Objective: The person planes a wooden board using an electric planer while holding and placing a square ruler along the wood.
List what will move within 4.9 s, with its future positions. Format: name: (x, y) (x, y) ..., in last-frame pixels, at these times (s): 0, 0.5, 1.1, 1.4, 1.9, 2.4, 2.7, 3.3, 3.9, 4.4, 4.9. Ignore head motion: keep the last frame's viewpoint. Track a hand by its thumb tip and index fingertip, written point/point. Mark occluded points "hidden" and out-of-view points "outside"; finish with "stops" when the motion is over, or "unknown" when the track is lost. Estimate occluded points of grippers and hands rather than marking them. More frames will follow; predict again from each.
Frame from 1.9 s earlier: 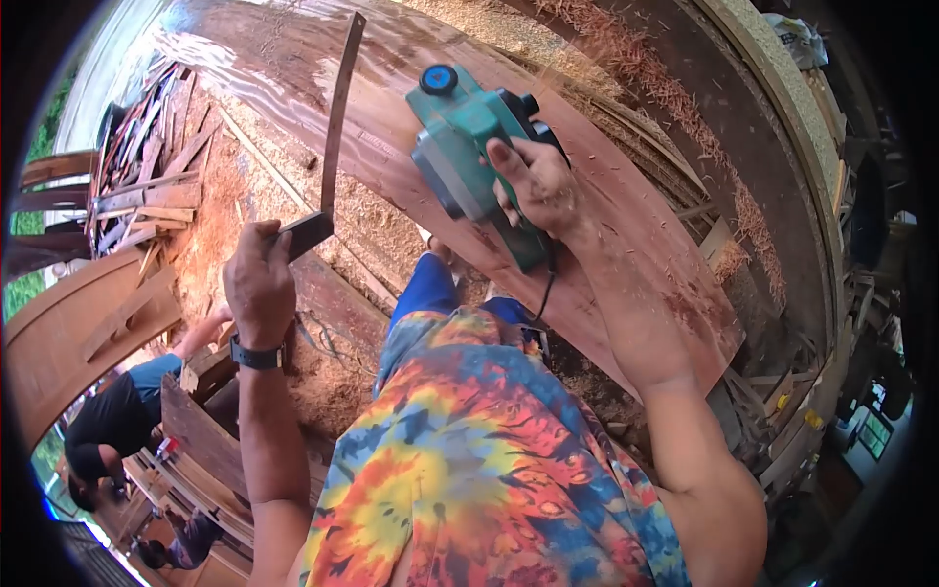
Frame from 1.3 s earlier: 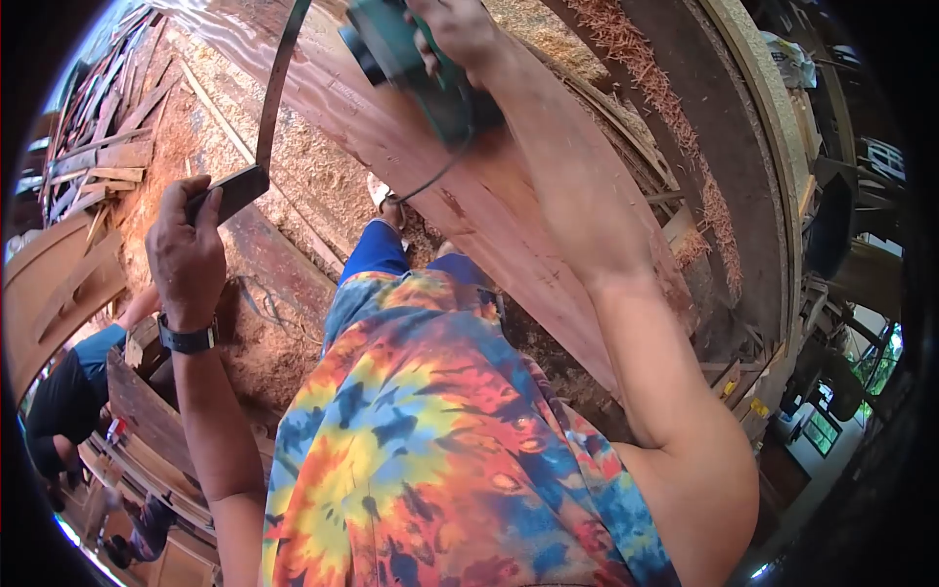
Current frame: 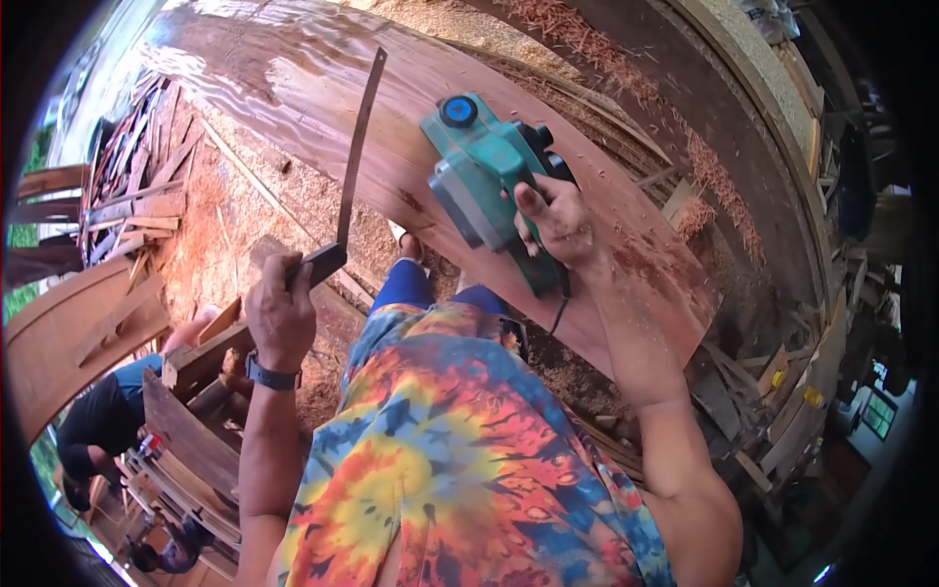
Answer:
teal electric planer: (494, 179) (364, 64) (396, 213) (314, 112) (275, 59) (408, 222) (321, 120) (253, 70) (282, 130) (244, 62) (246, 26)
metal square ruler with black handle: (352, 173) (268, 210) (264, 206) (239, 188) (216, 167) (263, 157) (237, 143) (189, 137) (232, 70) (224, 37) (203, 60)
left hand: (304, 265)/(298, 260) (254, 310)/(248, 306) (249, 295)/(246, 293) (227, 280)/(225, 278) (202, 260)/(199, 256) (238, 243)/(234, 240) (214, 227)/(210, 225) (174, 214)/(171, 212) (199, 116)/(195, 116) (181, 84)/(180, 81) (168, 94)/(165, 91)
right hand: (520, 188)/(507, 203) (346, 18)/(358, 48) (398, 250)/(411, 253) (297, 110)/(328, 133) (252, 34)/(274, 55) (423, 262)/(435, 265) (321, 115)/(348, 141) (240, 52)/(264, 75) (265, 154)/(300, 174) (218, 72)/(253, 90) (221, 15)/(245, 30)

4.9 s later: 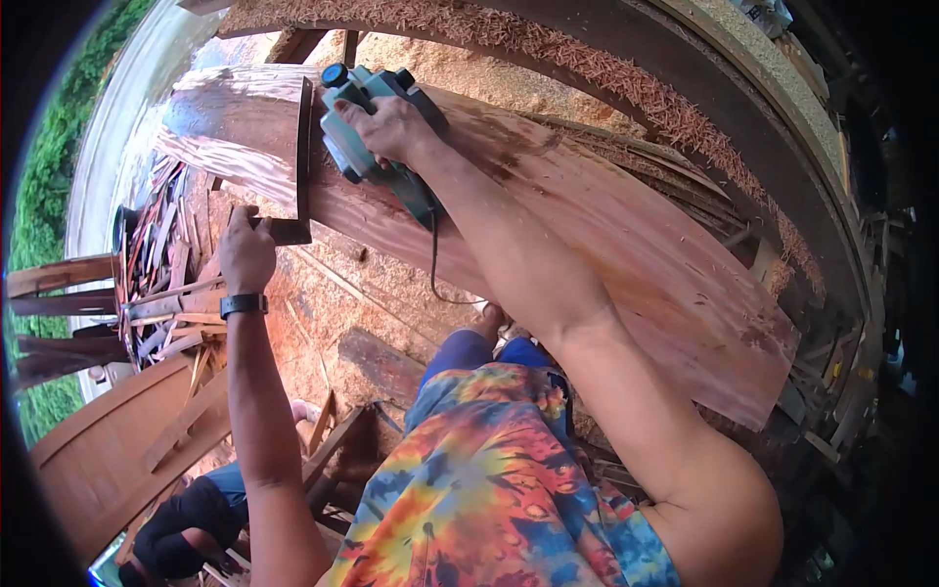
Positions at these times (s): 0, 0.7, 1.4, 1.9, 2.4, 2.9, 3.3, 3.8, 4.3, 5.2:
teal electric planer: (379, 129) (543, 281) (431, 127) (610, 312) (458, 134) (425, 220) (451, 290) (328, 118) (396, 240) (315, 101)
metal square ruler with black handle: (304, 169) (298, 165) (298, 160) (300, 163) (300, 164) (274, 156) (264, 144) (259, 141) stops
left hand: (264, 217)/(254, 212) (272, 218)/(261, 215) (263, 221)/(252, 221) (267, 218)/(256, 216) (269, 218)/(260, 215) (240, 198)/(231, 196) (227, 183)/(215, 186) (224, 182)/(216, 182) (222, 181)/(217, 178) (229, 184)/(217, 186)
right hand: (339, 110)/(369, 132) (570, 318)/(562, 313) (423, 103)/(437, 139) (657, 366)/(626, 356) (471, 104)/(470, 140) (428, 236)/(437, 254) (461, 340)/(467, 330) (310, 83)/(330, 113) (385, 246)/(408, 251) (286, 84)/(313, 98)

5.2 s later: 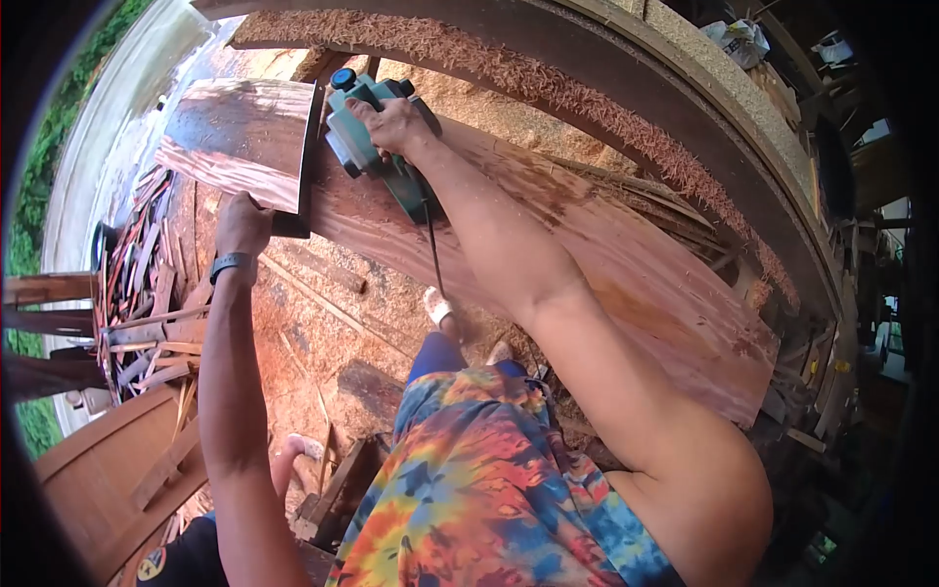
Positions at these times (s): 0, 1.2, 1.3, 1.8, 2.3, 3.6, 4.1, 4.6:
teal electric planer: (379, 132) (396, 149) (367, 129) (528, 289) (502, 254) (675, 388) stops
metal square ruler with black handle: (308, 161) (308, 162) (306, 161) (304, 166) (306, 162) (550, 255) stops
left hand: (270, 209)/(255, 210) (271, 210)/(256, 210) (268, 210)/(254, 211) (266, 211)/(250, 212) (265, 211)/(251, 214) (497, 307)/(483, 302) (508, 310)/(492, 304) (511, 312)/(494, 307)
right hand: (354, 109)/(372, 128) (368, 130)/(386, 147) (343, 108)/(360, 126) (540, 325)/(546, 318) (515, 278)/(524, 286) (699, 415)/(678, 409) (700, 419)/(673, 413) (694, 422)/(672, 411)

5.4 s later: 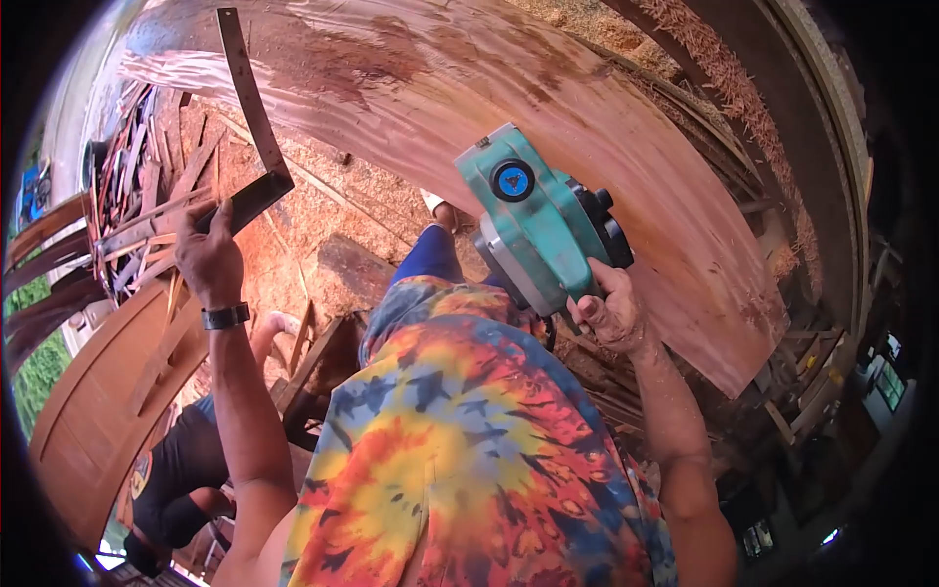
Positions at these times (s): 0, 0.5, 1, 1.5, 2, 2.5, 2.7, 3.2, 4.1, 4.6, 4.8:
teal electric planer: (546, 235) (327, 89) (437, 189) (495, 242) (252, 69) (338, 118) (505, 219) (568, 251) outside (241, 60) (275, 106)
metal square ruler with black handle: (255, 114) (205, 144) (238, 213) (250, 223) (215, 214) (186, 169) (238, 131) (340, 74) (164, 46) stops
left hand: (224, 200)/(214, 205) (184, 220)/(183, 224) (244, 297)/(241, 299) (261, 306)/(256, 306) (234, 303)/(232, 305) (198, 262)/(188, 256) (225, 213)/(215, 206) (284, 142)/(272, 138) (133, 96)/(130, 91) stops
right hand: (584, 307)/(572, 292) (293, 33)/(322, 63) (454, 175)/(470, 195) (541, 274)/(538, 266) (205, 40)/(243, 56) (323, 91)/(360, 114) (549, 251)/(543, 249) (612, 296)/(595, 294) outside (228, 53)/(269, 76) (265, 119)/(307, 138)

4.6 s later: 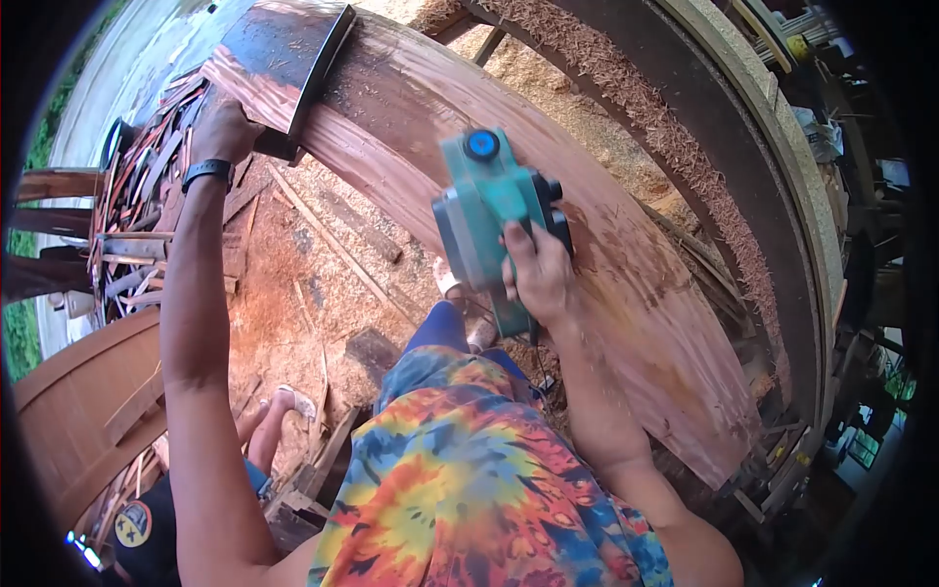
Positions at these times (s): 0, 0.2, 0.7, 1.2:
teal electric planer: (496, 220) (517, 287) (440, 116) (500, 243)
right hand: (511, 221)/(504, 245) (539, 317)/(527, 320) (440, 61)/(446, 105) (517, 233)/(509, 256)

